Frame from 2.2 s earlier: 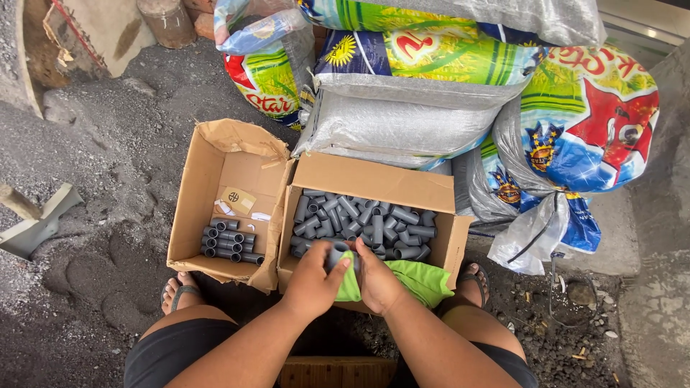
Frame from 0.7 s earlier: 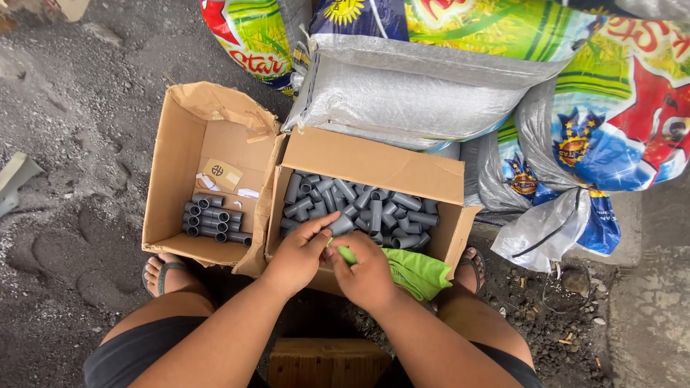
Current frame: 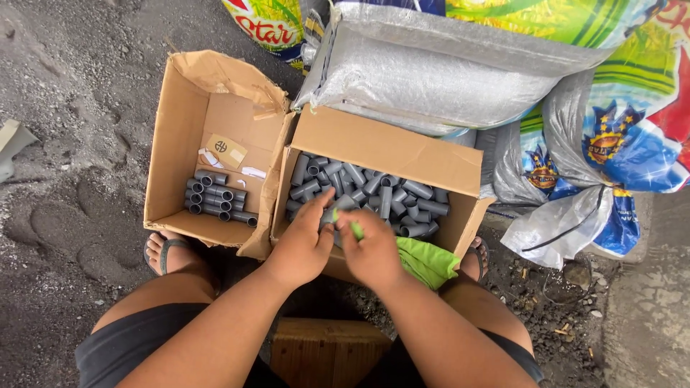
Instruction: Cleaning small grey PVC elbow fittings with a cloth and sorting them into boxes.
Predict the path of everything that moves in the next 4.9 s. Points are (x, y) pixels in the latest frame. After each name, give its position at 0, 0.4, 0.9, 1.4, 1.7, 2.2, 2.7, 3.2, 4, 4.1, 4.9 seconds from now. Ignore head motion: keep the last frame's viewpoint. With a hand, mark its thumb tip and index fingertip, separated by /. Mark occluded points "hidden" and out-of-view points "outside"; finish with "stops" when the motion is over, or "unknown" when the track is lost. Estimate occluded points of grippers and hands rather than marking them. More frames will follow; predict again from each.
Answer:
left hand: (326, 227)/(332, 192) (338, 228)/(337, 204) (333, 228)/(337, 213) (329, 227)/(337, 214) (323, 228)/(332, 221) (339, 228)/(339, 206) (334, 210)/(324, 213) (325, 202)/(328, 203) (332, 209)/(335, 207) (328, 207)/(332, 205) (335, 213)/(336, 202)
right hand: (343, 220)/(339, 215) (360, 210)/(355, 201) (344, 222)/(340, 216) (352, 217)/(349, 211) (350, 222)/(346, 215) (355, 219)/(349, 206) (346, 230)/(343, 207) (353, 224)/(354, 215) (341, 231)/(354, 209) (342, 228)/(354, 206) (350, 214)/(356, 198)

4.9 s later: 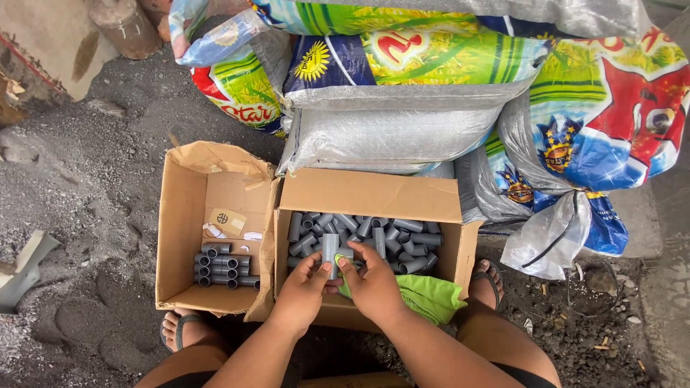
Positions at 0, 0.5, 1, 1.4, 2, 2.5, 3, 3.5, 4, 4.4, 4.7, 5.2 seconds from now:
grey PVC tee fitting: (333, 254) (326, 260) (313, 254) (320, 251) (327, 254) (329, 253) (328, 256) (319, 256) (322, 271) (321, 268) stops
left hand: (328, 264)/(330, 252) (324, 264)/(330, 270) (319, 257)/(317, 258) (320, 255)/(325, 266) (314, 255)/(330, 273) (319, 254)/(335, 273) (314, 254)/(333, 273) (327, 255)/(326, 268) (314, 254)/(323, 284) (301, 249)/(333, 295) (301, 250)/(330, 292) (305, 251)/(328, 274)
right hand: (343, 262)/(348, 245) (333, 275)/(336, 256) (331, 274)/(337, 268) (333, 275)/(327, 264) (348, 257)/(345, 250) (346, 266)/(341, 262) (346, 266)/(345, 262) (347, 263)/(344, 261) (346, 264)/(342, 259) (341, 265)/(337, 257) (341, 262)/(338, 258) (335, 281)/(332, 277)

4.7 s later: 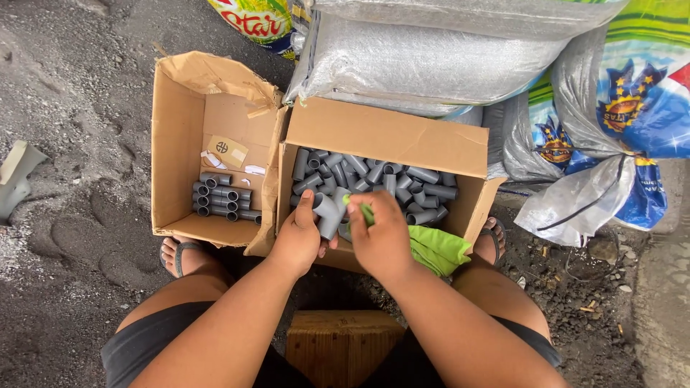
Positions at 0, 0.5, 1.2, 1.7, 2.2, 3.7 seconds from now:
green cloth: (434, 249) (432, 246) (432, 249) (424, 252) (365, 253) hidden
grey PVC tee fitting: (331, 212) (331, 211) (339, 213) (314, 220) (258, 214) (235, 177)
left hand: (308, 191)/(336, 238) (312, 192)/(334, 219) (321, 193)/(338, 237) (317, 213)/(321, 233) (241, 218)/(240, 206) (234, 206)/(222, 187)
right hand: (351, 208)/(348, 203) (343, 227)/(340, 223) (338, 232)/(336, 229) (333, 231)/(335, 218) (252, 224)/(237, 202) (224, 169)/(237, 172)

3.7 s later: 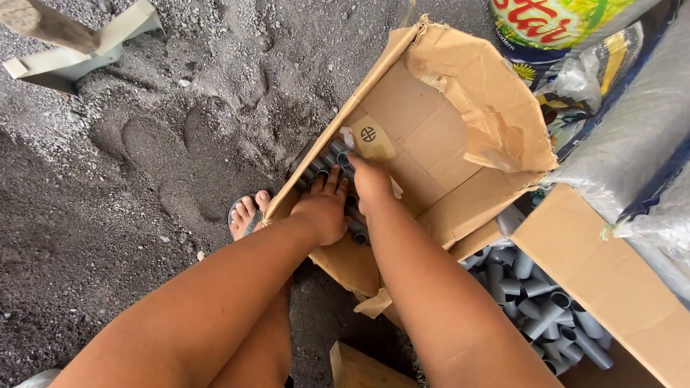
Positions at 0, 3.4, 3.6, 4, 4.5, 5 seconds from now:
left hand: (348, 220)/(340, 182) outside/(529, 367) outside outside (465, 320)/(458, 285) (458, 324)/(455, 288)

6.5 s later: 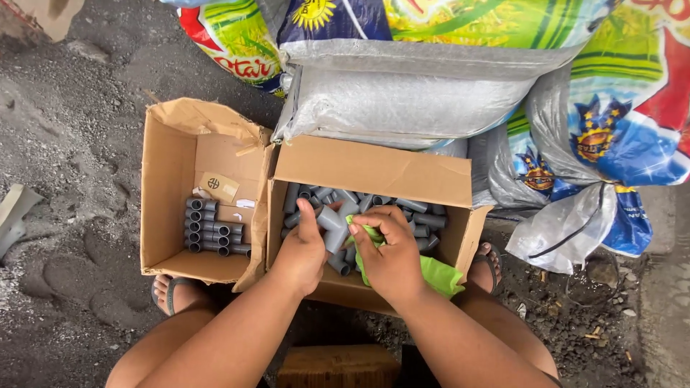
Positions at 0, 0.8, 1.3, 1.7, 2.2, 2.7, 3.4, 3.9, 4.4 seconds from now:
green cloth: (429, 274) (419, 269) (422, 266) (426, 267) (430, 272) (382, 267) (379, 265) (433, 271) (430, 271)
grey PVC tee fitting: (336, 225) (305, 226) (312, 217) (311, 214) (331, 234) (318, 222) (321, 219) (335, 218) (340, 218)
left hand: (313, 199)/(344, 216) (304, 229)/(340, 222) (314, 214)/(347, 199) (308, 211)/(344, 205) (330, 230)/(364, 222) (320, 216)/(355, 216) (326, 204)/(355, 209) (338, 225)/(343, 217) (335, 209)/(337, 232)
right hand: (358, 223)/(355, 217) (336, 227)/(336, 217) (340, 232)/(340, 221) (349, 233)/(352, 221) (350, 236)/(355, 235) (362, 222)/(378, 223) (355, 223)/(371, 224) (362, 218)/(363, 216) (344, 235)/(338, 225)

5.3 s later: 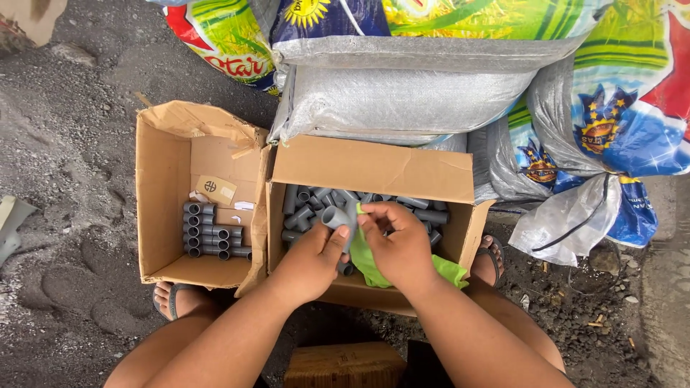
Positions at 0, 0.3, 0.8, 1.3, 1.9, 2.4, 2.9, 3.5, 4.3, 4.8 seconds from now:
green cloth: (415, 269) (429, 270) (387, 268) (433, 271) (435, 270) (440, 270) (436, 270) (434, 269) stops
grey PVC tee fitting: (341, 219) (341, 210) (350, 212) (344, 213) (344, 214) (347, 222) (336, 226) (336, 233) (335, 223) (335, 233)
left hand: (341, 225)/(348, 248) (338, 231)/(347, 238) (341, 226)/(340, 218) (334, 221)/(340, 216) (334, 222)/(345, 223) (340, 225)/(345, 228) (350, 233)/(339, 213) (345, 238)/(339, 213) (337, 234)/(333, 215) (338, 248)/(343, 233)
right hand: (361, 224)/(357, 214) (352, 230)/(343, 225) (370, 218)/(367, 212) (358, 225)/(356, 219) (354, 228)/(351, 223) (361, 222)/(356, 218) (354, 222)/(354, 210) (350, 221)/(357, 231) (347, 226)/(360, 193) (350, 213)/(345, 212)

